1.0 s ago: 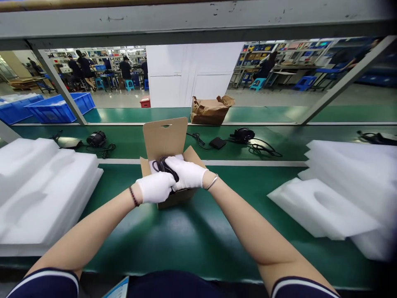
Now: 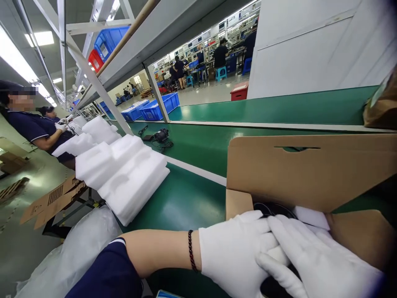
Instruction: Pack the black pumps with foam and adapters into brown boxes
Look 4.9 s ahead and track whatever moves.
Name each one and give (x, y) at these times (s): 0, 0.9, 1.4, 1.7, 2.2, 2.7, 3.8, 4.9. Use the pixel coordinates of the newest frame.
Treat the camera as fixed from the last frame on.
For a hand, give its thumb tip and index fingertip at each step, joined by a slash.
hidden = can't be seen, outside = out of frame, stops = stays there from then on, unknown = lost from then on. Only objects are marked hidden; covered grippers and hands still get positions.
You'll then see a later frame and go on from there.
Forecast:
brown cardboard box: (307, 228) (277, 229) (270, 215) (262, 211) (262, 218) (262, 220) (355, 255) (352, 147)
left hand: outside/(314, 266) outside/(243, 220) (229, 260)/(229, 227) (231, 252)/(224, 220) (236, 279)/(220, 242) (232, 275)/(232, 264) outside/(305, 270) outside
right hand: (257, 248)/(260, 215) (353, 266)/(325, 252) outside/(301, 260) outside/(297, 280) outside/(297, 291) outside (296, 296)/outside unknown

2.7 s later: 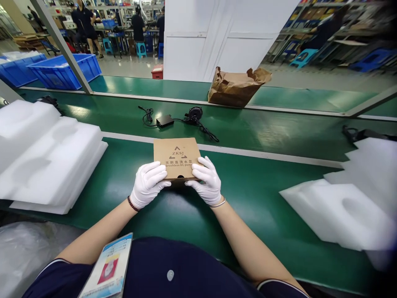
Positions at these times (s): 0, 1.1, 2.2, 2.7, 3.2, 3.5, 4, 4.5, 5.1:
brown cardboard box: (177, 161) (206, 161) (206, 112) stops
brown cardboard box: hidden hidden hidden (339, 282) (192, 190) (197, 223) (200, 243) (207, 244) (202, 243)
left hand: (167, 182)/(167, 174) (190, 179)/(192, 163) (199, 188)/(198, 176) (197, 162)/(243, 153) (182, 153)/(165, 137) (177, 157)/(177, 162) (178, 269)/(185, 237) (178, 266)/(201, 226) (182, 291)/(188, 240)
right hand: (185, 183)/(191, 175) (190, 176)/(206, 163) unknown

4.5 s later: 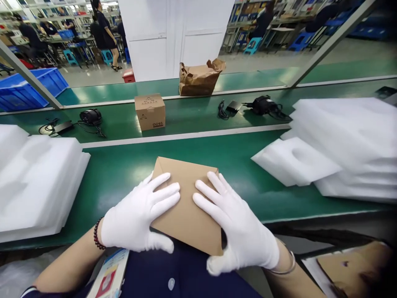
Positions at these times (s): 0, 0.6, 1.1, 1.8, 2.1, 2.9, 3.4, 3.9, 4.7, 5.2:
brown cardboard box: (186, 203) (182, 202) (152, 179) (144, 165) (147, 165) (137, 151) (126, 146) (111, 139) stops
black pump: (262, 105) (262, 105) (262, 105) (262, 105) (262, 105) (262, 105) (200, 103) (193, 111) hidden hidden
black power adapter with cable: (234, 108) (234, 108) (234, 108) (234, 108) (234, 108) (234, 108) (234, 108) (234, 108) (168, 120) (225, 162)
left hand: (171, 234)/(182, 194) (176, 249)/(176, 211) (126, 173)/(125, 147) (113, 171)/(114, 157) (95, 155)/(88, 140) (107, 156)/(108, 151) (128, 166)/(130, 153) (185, 148)/(160, 133) unknown
right hand: (202, 269)/(195, 197) (197, 249)/(186, 222) (179, 215)/(181, 181) (168, 173)/(167, 165) (176, 154)/(177, 156) (154, 142)/(152, 141) (193, 110)/(209, 100) (196, 118)/(196, 110) (159, 122)/(165, 123) (220, 147)/(229, 150)

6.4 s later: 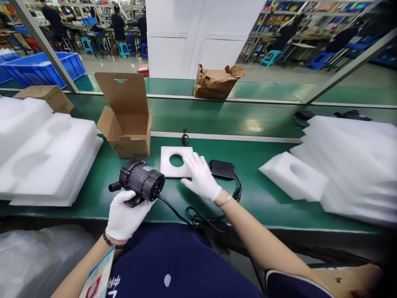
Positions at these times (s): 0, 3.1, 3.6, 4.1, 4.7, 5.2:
black pump: (141, 180) (149, 176) (150, 178) (136, 186) (151, 175) (155, 178)
white foam insert with hole: (176, 161) (172, 176) (172, 177) (172, 188) (172, 182) (175, 177)
white foam insert with hole: hidden (136, 178) (134, 169) (134, 185) (137, 184) (138, 190)
left hand: (136, 192)/(142, 173) (132, 163)/(140, 169) (182, 197)/(171, 166) (173, 149)/(167, 152) (177, 140)/(172, 157) (166, 157)/(169, 155)
right hand: (181, 179)/(183, 160) (161, 176)/(165, 173) (228, 178)/(207, 191) (145, 157)/(150, 168) (158, 169)/(161, 169) (163, 221)/(164, 197)

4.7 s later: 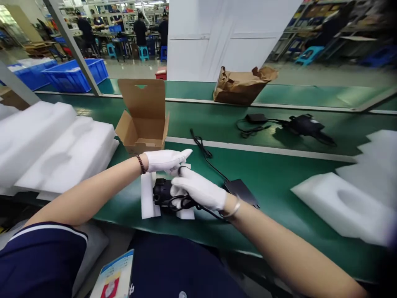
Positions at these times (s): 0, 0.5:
left hand: (194, 152)/(187, 168) (180, 168)/(183, 164)
right hand: (171, 182)/(174, 181) (174, 243)/(175, 213)

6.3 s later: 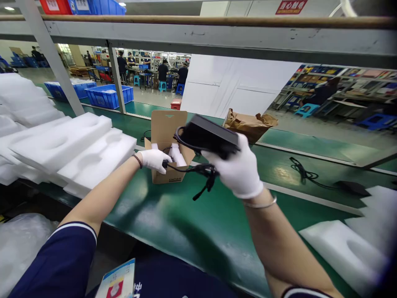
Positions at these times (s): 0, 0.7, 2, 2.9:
brown cardboard box: (169, 157) (174, 162) (180, 166) (180, 167)
black pump: (167, 157) (177, 169) stops
black power adapter with cable: (210, 137) (175, 163) (181, 159) (181, 157)
left hand: (164, 173)/(171, 165) (179, 182)/(176, 181) (177, 161)/(177, 160) (171, 160)/(174, 156)
right hand: (202, 150)/(213, 133) (175, 157)/(172, 156) (179, 158)/(180, 156) (185, 166)/(187, 167)

